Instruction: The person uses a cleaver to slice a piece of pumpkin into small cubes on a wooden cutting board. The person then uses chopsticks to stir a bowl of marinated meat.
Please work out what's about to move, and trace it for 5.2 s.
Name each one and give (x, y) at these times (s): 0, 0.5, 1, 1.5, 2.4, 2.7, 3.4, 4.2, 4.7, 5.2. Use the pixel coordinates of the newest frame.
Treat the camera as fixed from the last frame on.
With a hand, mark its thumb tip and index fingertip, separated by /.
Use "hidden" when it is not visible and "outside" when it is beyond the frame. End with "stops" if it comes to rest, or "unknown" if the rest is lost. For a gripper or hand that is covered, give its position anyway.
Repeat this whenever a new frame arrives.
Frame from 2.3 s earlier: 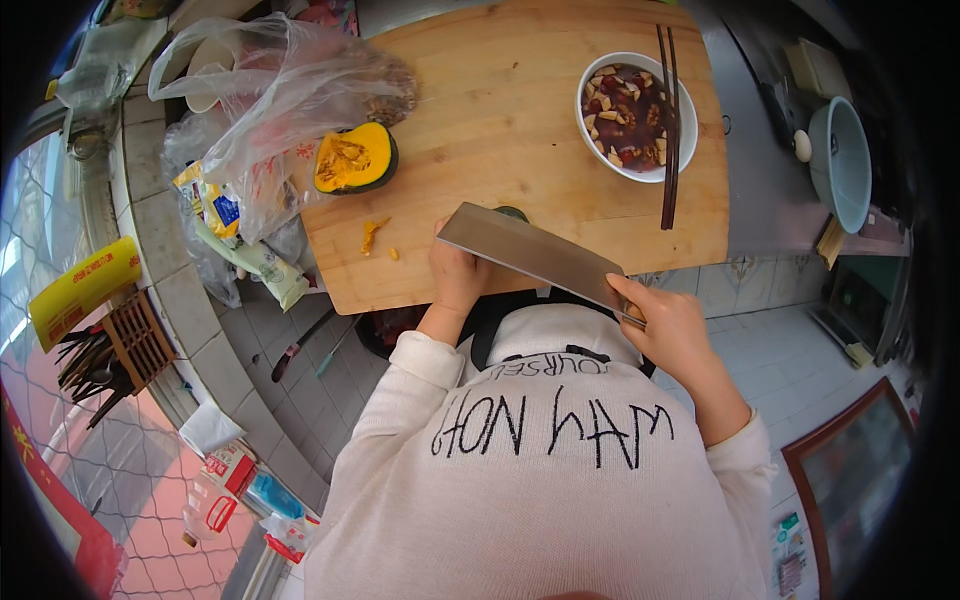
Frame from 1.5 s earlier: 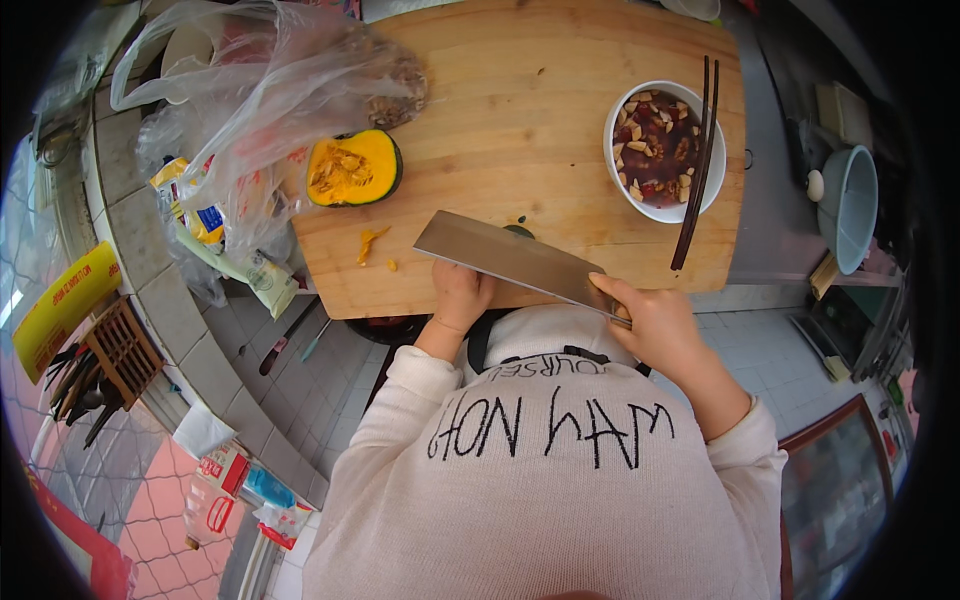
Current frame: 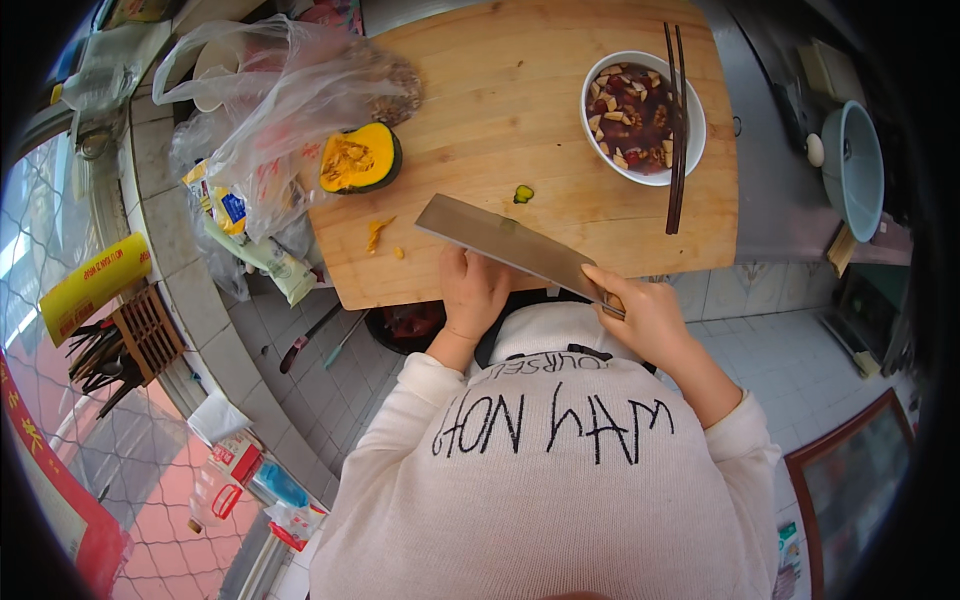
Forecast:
steel cleaver: (510, 244) (507, 256) (502, 248) (489, 233) (501, 247) (495, 240) (475, 223) (509, 225) (500, 254) (470, 240)
small pumpkin wedge: hidden (489, 226) (488, 224) (489, 230) (487, 221) (488, 225) (492, 240) (501, 248) (499, 231) (499, 229)
right hand: (603, 307)/(590, 268) (608, 318)/(589, 278) (605, 316)/(585, 271) (586, 294)/(570, 254) (602, 312)/(585, 269) (605, 300)/(583, 260) (583, 258)/(564, 229) (595, 300)/(584, 258) (602, 318)/(583, 278) (571, 296)/(555, 255)

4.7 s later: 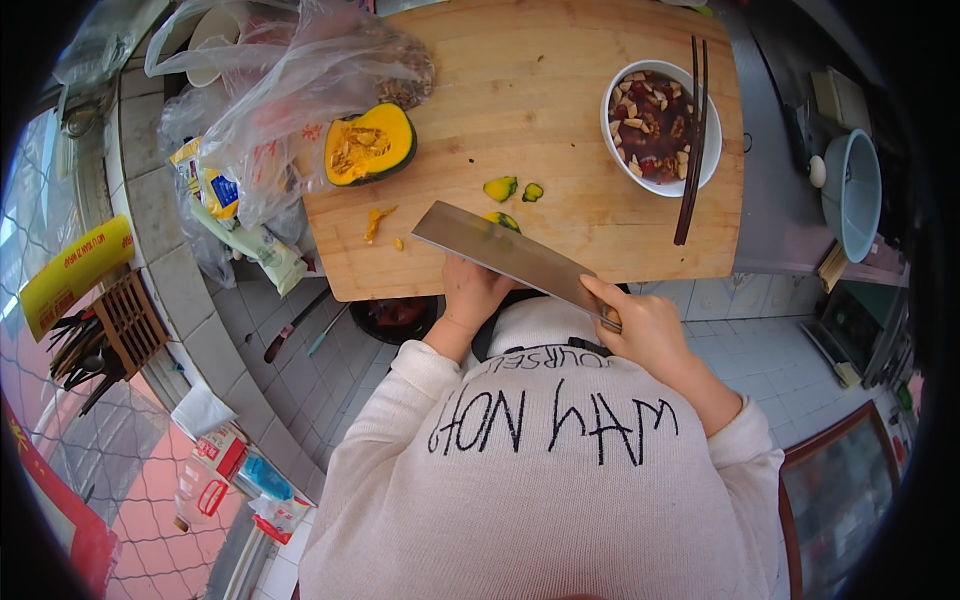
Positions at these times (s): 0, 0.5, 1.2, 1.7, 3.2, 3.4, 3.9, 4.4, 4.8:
steel cleaver: (506, 252) (476, 235) (509, 218) (510, 271) (505, 252) (509, 253) (487, 237) (510, 236) (517, 269)
small pumpkin wedge: (501, 226) (501, 225) (504, 245) (510, 239) (511, 236) (515, 237) (514, 238) (510, 261) (517, 250)
left hand: (512, 270)/(499, 241) (512, 269)/(496, 236) (512, 255)/(479, 229) (493, 263)/(489, 253) (502, 263)/(492, 238) (499, 265)/(491, 240) (501, 256)/(489, 232) (493, 269)/(488, 256) (493, 273)/(489, 257)
right hand: (604, 322)/(589, 281) (574, 298)/(562, 256) (591, 300)/(584, 259) (603, 336)/(590, 294) (599, 316)/(584, 274) (605, 317)/(590, 276) (583, 296)/(568, 259) (593, 305)/(582, 265) (615, 329)/(600, 289)

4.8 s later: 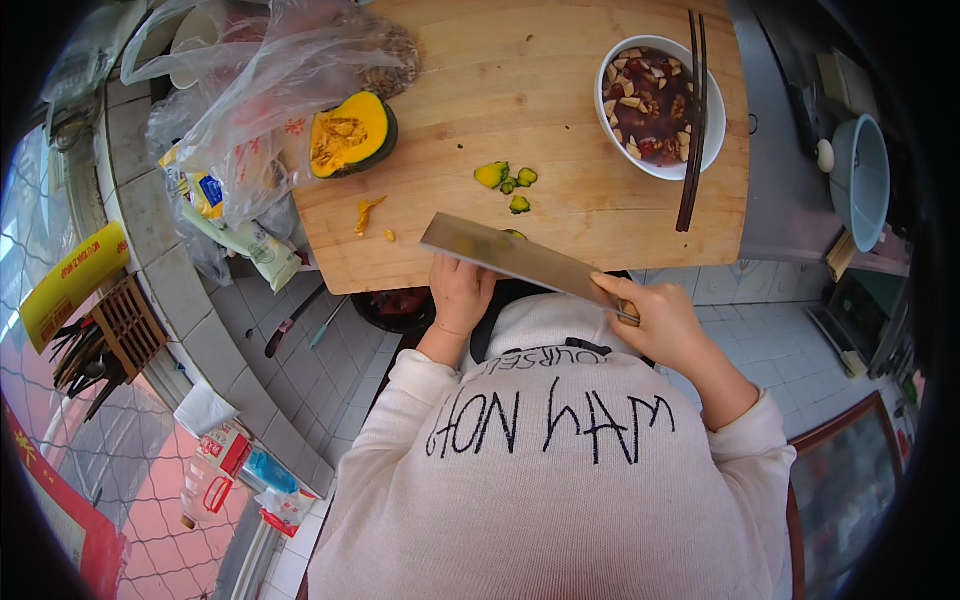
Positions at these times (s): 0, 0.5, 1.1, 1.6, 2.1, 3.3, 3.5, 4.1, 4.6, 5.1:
steel cleaver: (513, 258) (508, 269) (500, 266) (481, 225) (516, 250) (510, 257) (500, 254) (471, 232) (501, 245) (503, 240)
small pumpkin wedge: (513, 237) (508, 240) (512, 236) (506, 252) (518, 232) (515, 234) (515, 233) (492, 260) (506, 233) (499, 243)
right hand: (616, 319)/(600, 278) (616, 313)/(594, 274) (607, 303)/(587, 267) (580, 275)/(562, 241) (606, 322)/(594, 282) (605, 332)/(593, 287) (603, 320)/(589, 278) (566, 281)/(550, 246) (593, 317)/(581, 278) (585, 322)/(577, 280)

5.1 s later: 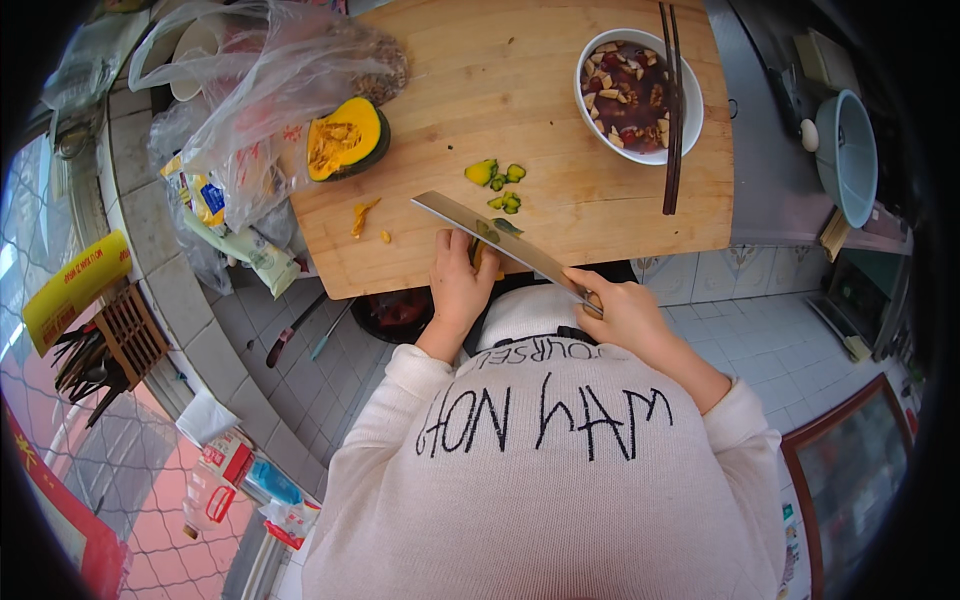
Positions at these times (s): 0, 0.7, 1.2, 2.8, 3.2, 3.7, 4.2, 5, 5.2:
steel cleaver: (495, 237) (473, 225) (500, 245) (545, 200) (545, 170) (556, 190) (443, 207) (604, 178) (613, 181)
small pumpkin wedge: (492, 240) (498, 244) (502, 247) (548, 124) stops
green pumpkin peel scraps: (497, 183) (497, 183) (497, 183) (497, 183) (484, 192) (388, 231) stops
left hand: (490, 248)/(473, 229) (489, 244)/(470, 223) (489, 242)/(469, 224) (486, 142)/(498, 130) (482, 183)/(525, 183) (409, 199)/(405, 183) (500, 279)/(505, 254) (546, 164)/(524, 117) (529, 142)/(515, 119)
right hand: (581, 314)/(570, 272) (554, 295)/(548, 258) (585, 313)/(575, 276) (593, 310)/(598, 272) (583, 294)/(592, 303) (595, 289)/(601, 255) (522, 298)/(523, 258) (604, 294)/(618, 260) (611, 294)/(625, 261)

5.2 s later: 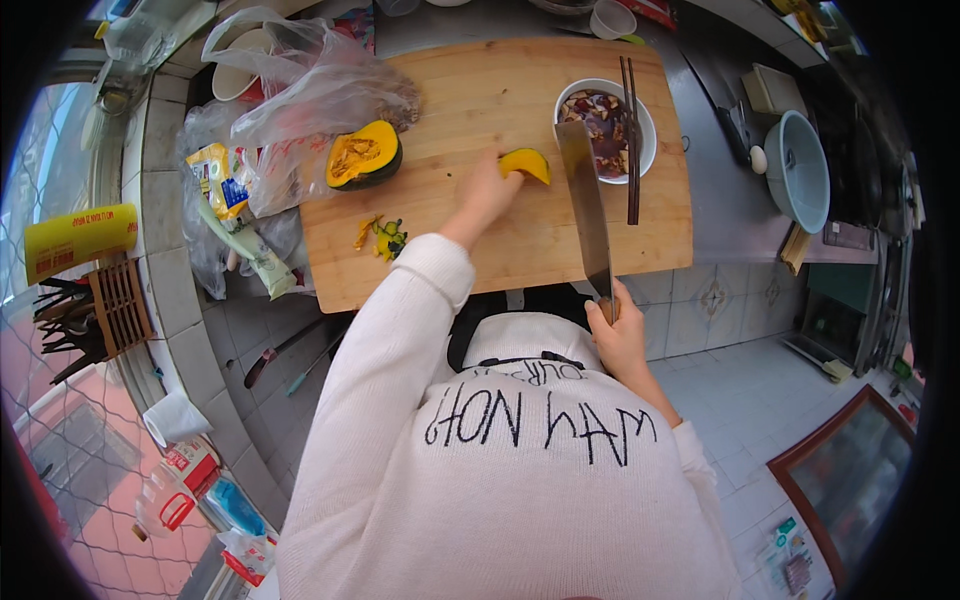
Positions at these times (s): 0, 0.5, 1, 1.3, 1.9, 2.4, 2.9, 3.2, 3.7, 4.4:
steel cleaver: (585, 206) (525, 213) (522, 214) (514, 215) (498, 227) (501, 226) (495, 229) (494, 234) (495, 224) (536, 191)
small pumpkin wedge: (525, 165) (495, 221) (489, 223) (497, 223) (500, 215) stops
left hand: (514, 179)/(502, 160) (490, 234)/(477, 220) (484, 232)/(465, 211) (490, 234)/(472, 215) (421, 172)/(435, 154) (460, 171)/(465, 163) (447, 170)/(452, 168) (450, 177)/(455, 175) (446, 181)/(444, 167) (478, 176)/(470, 152)
right hand: (588, 304)/(598, 277) (562, 307)/(567, 277) (560, 316)/(565, 280) (563, 323)/(566, 283) (574, 316)/(569, 275) (569, 313)/(566, 275) (559, 310)/(556, 275) (555, 302)/(554, 273) (552, 293)/(551, 265) (570, 294)/(576, 262)

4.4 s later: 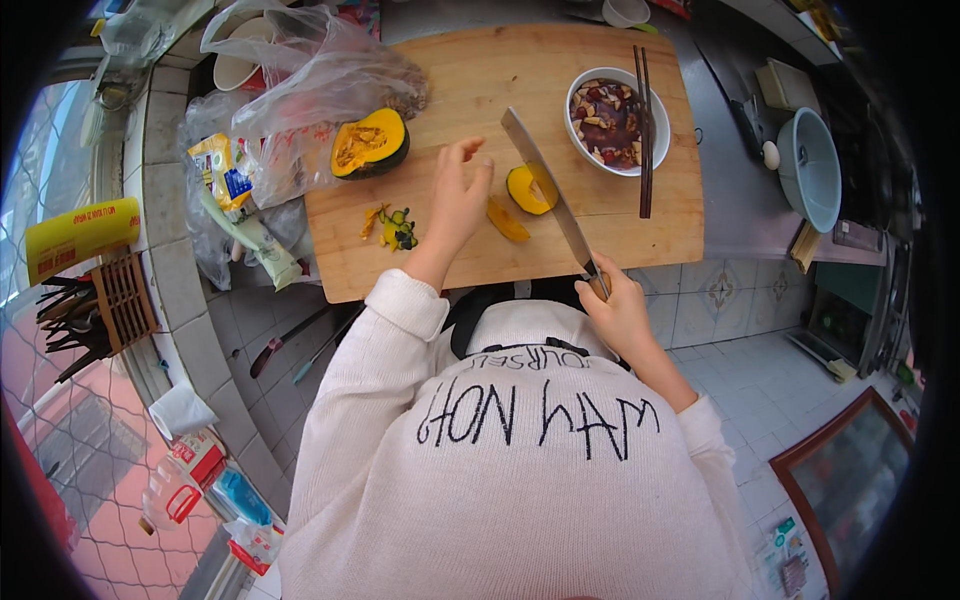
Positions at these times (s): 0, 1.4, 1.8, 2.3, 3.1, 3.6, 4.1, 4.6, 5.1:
steel cleaver: (546, 181) (552, 193) (544, 186) (518, 182) (533, 188) (521, 194) (516, 199) stops
small pumpkin wedge: (530, 189) (527, 186) (526, 193) (518, 195) (515, 194) (513, 197) (512, 190) (508, 189) (510, 181)
curved pumpkin slice: hidden hidden hidden (537, 184) (568, 193) stops
left hand: (487, 165)/(479, 141) (507, 190)/(513, 175) (511, 211)/(504, 195) (509, 213)/(498, 198) (501, 197)/(501, 180) (504, 193)/(494, 184) (499, 191)/(492, 183) (499, 190)/(494, 181) (445, 134)/(446, 119)
right hand: (580, 287)/(586, 254) (592, 294)/(597, 258) (583, 290)/(588, 256) (562, 265)/(566, 239) (574, 277)/(576, 245) (569, 288)/(573, 251) stops

